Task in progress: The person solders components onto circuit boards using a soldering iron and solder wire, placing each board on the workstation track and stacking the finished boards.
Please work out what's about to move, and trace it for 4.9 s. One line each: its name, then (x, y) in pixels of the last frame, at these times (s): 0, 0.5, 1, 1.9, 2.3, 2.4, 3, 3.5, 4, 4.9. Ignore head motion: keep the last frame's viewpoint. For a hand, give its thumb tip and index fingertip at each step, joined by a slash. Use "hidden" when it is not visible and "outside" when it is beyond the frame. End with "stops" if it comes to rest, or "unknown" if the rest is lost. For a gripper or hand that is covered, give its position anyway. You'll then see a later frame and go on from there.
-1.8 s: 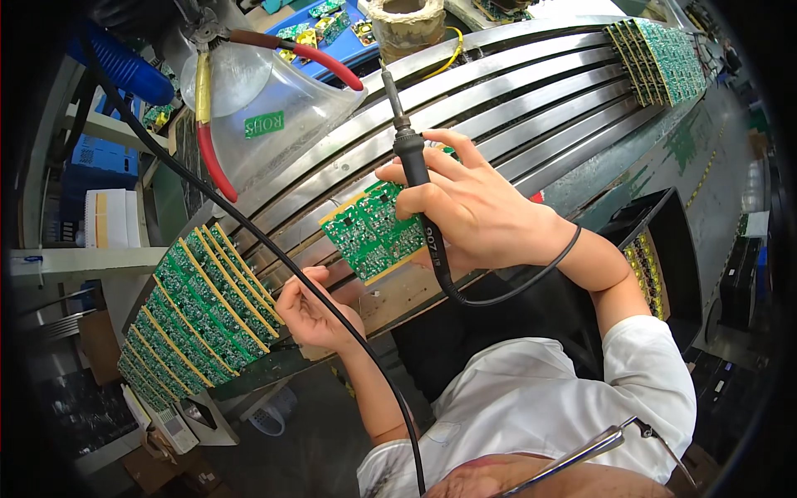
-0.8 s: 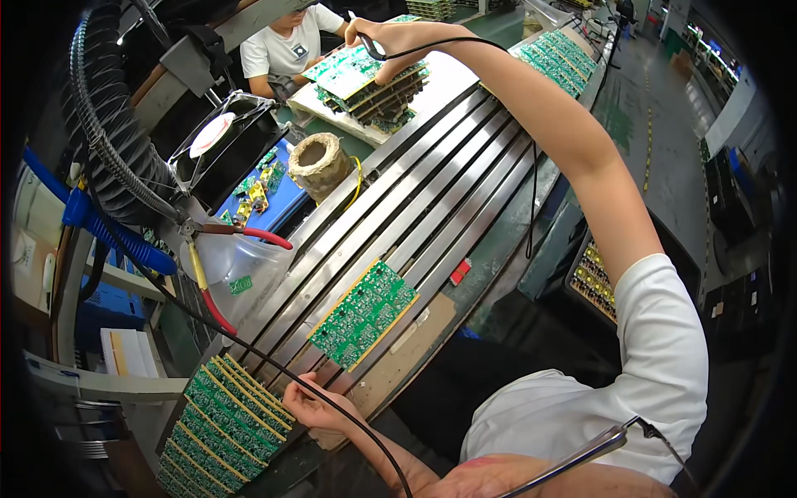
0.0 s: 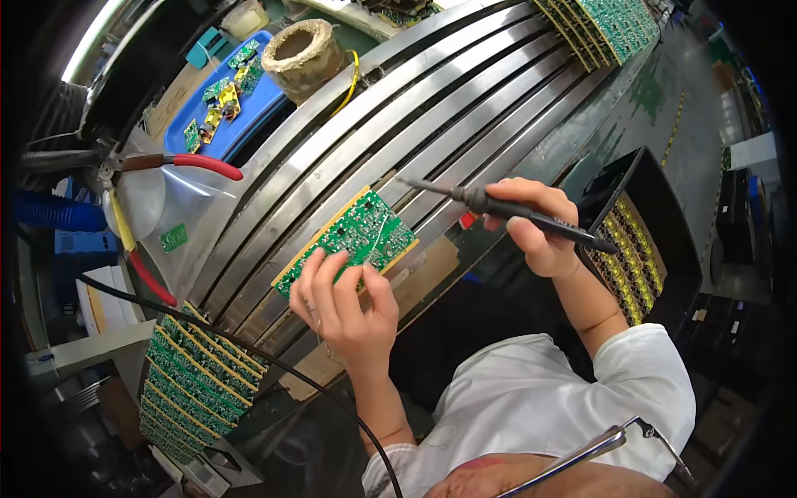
black soldering iron: (504, 208) (494, 240) (483, 263) (473, 213) (466, 227) (459, 240) (437, 273) (428, 287) (412, 301) (410, 273)
thin solder wire: (372, 253) (365, 241) (367, 300) (357, 288) (357, 278) (349, 276) (319, 300) (337, 326) (320, 321) (315, 300)
left hand: (361, 271)/(361, 271) (360, 269)/(357, 269) (361, 316)/(361, 322) (354, 309)/(353, 313) (344, 304)/(341, 306) (337, 303)/(336, 305) (315, 318)/(313, 319) (330, 343)/(327, 347) (317, 340)/(314, 343) (313, 320)/(309, 321)
right hand: (498, 225)/(482, 188) (491, 255)/(476, 230) (484, 280)/(468, 258) (483, 223)/(459, 198) (480, 238)/(453, 214) (473, 253)/(446, 230) (445, 288)/(421, 268) (434, 302)/(413, 286) (416, 316)/(395, 300) (423, 291)/(398, 264)

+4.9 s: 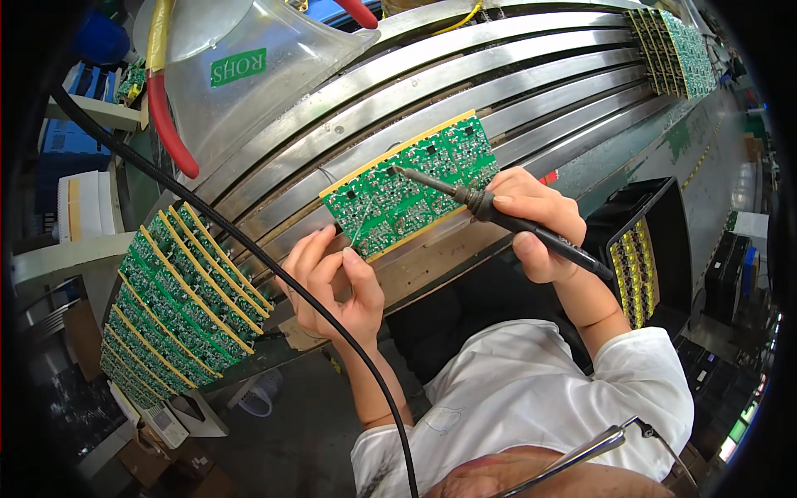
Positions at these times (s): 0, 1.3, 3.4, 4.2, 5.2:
black soldering iron: (498, 215) (552, 44) (663, 55) (431, 209) (508, 176)
thin solder wire: (360, 228) (322, 187) hidden hidden hidden
green circuit board panel: (412, 186) (516, 118) outside outside hidden
green circuit board panel: hidden hidden (652, 38) (418, 187) (402, 219)
green circuit board panel: hidden hidden (629, 35) (419, 169) (403, 189)
left hand: (350, 252)/(349, 252) (318, 224)/(320, 221) (318, 203)/(320, 203) (346, 267)/(352, 265) (323, 305)/(325, 301)
right hand: (504, 240)/(490, 202) (564, 142)/(561, 80) (637, 68)/(650, 51) (453, 235)/(454, 244) (447, 244)/(486, 211)

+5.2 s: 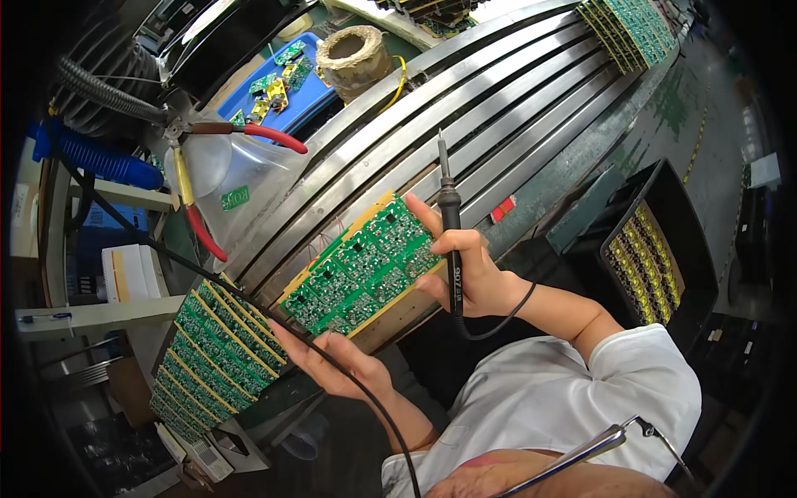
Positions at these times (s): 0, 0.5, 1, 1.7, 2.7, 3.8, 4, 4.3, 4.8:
black soldering iron: (451, 218) (520, 210) (532, 199) (541, 214) (498, 269) (486, 308) (485, 308) (487, 306) (479, 117)
thin solder wire: hidden (421, 344) (454, 287) (437, 246) (362, 297) (382, 317) (383, 315) (384, 312) (375, 311)
left hand: (327, 338)/(329, 335) (395, 359)/(402, 359) (432, 315)/(441, 313) (420, 283)/(423, 283) (356, 326)/(356, 327) (375, 338)/(375, 340) unknown
right hand: (413, 282)/(432, 251) (489, 258)/(507, 236) (538, 218)/(528, 182) (551, 230)/(531, 200) (506, 281)/(484, 260) (483, 323)/(470, 306) (479, 324)/(469, 306) (480, 323)/(468, 304) (476, 137)/(456, 104)

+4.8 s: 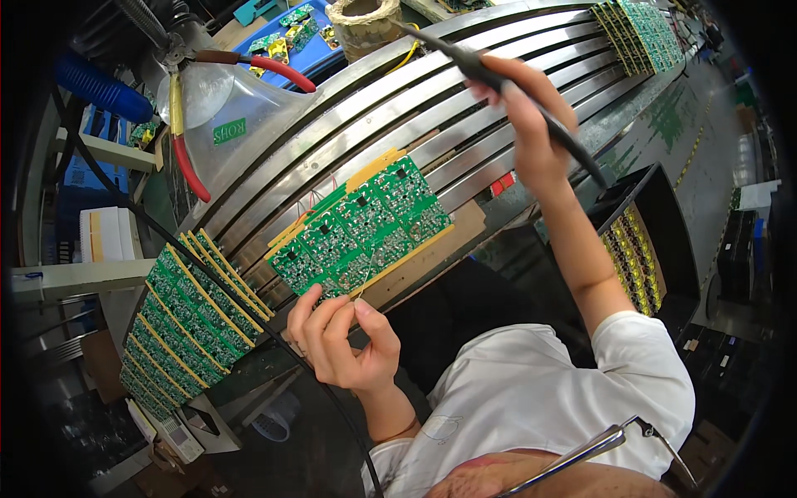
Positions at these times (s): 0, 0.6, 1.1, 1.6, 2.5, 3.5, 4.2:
black soldering iron: (496, 82) (498, 265) (496, 267) (500, 161) (492, 166) (494, 276) (483, 280)
green circuit board panel: (362, 232) (362, 232) (362, 232) (361, 232) (391, 212) stops
green circuit board panel: (341, 198) (341, 198) (341, 198) (341, 198) (372, 176) stops
left hand: (356, 304)/(356, 307) (366, 301)/(369, 302) (364, 301)/(366, 302) (338, 297)/(339, 302) (363, 279)/(361, 284) (368, 297)/(370, 299) (368, 294)/(368, 295)
right hand: (490, 101)/(474, 67) (522, 261)/(497, 239) (506, 281)/(485, 262) (486, 221)/(483, 187) (459, 211)/(479, 186) (492, 290)/(478, 267) (477, 297)/(467, 273)

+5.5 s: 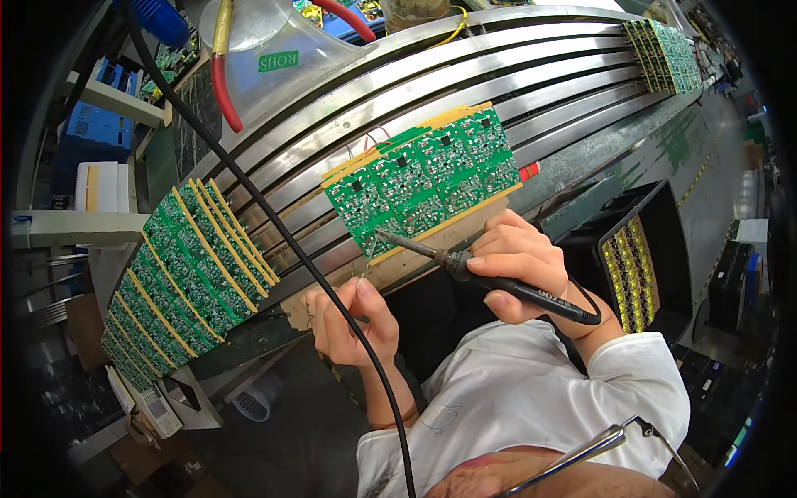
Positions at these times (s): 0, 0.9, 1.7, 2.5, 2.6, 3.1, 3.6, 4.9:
black soldering iron: (483, 273) (490, 263) (470, 27) (500, 245) (502, 224) (498, 193) (512, 176) (475, 120)
thin solder wire: (369, 261) (368, 263) (344, 258) (367, 240) (364, 239) (371, 236) (356, 245) hidden
left hand: (359, 283)/(361, 284) (358, 287)/(360, 290) (340, 282)/(339, 285) (355, 267)/(358, 272) (355, 267)/(358, 272) (361, 263)/(361, 266) (354, 268)/(352, 269) (305, 241)/(300, 237)
right hand: (481, 296)/(466, 269) (491, 286)/(472, 260) (467, 24)/(455, 1) (501, 260)/(482, 228) (499, 242)/(481, 213) (496, 212)/(475, 188) (524, 192)/(499, 164) (457, 228)/(471, 170)

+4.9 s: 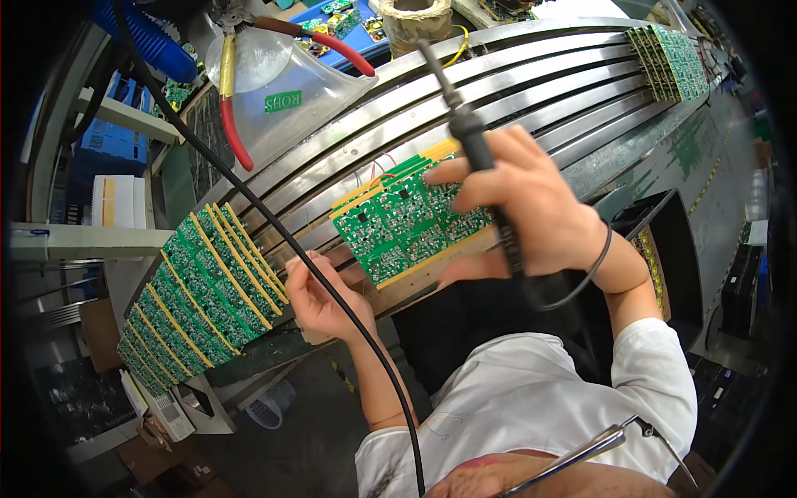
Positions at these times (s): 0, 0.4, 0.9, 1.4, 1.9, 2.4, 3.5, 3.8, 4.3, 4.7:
black soldering iron: (474, 147) (426, 161) (578, 29) outside outside outside outside outside (612, 94) outside
thin solder wire: hidden hidden hidden hidden hidden hidden hidden (492, 268) (430, 188) (422, 188)
green circuit board panel: (417, 218) (414, 217) (545, 81) outside outside outside outside outside outside outside
left hand: (317, 260)/(312, 256) (298, 232)/(296, 226) (293, 233)/(305, 231) (292, 228)/(303, 230) (290, 227)/(301, 229) (297, 233)/(308, 233) (433, 282)/(436, 285) (463, 277)/(471, 277) (419, 218)/(428, 205) (409, 215)/(417, 202)
right hand: (458, 251)/(469, 197) (444, 257)/(427, 210) (561, 132)/(561, 44) outside outside outside outside outside (587, 84)/(596, 69) outside

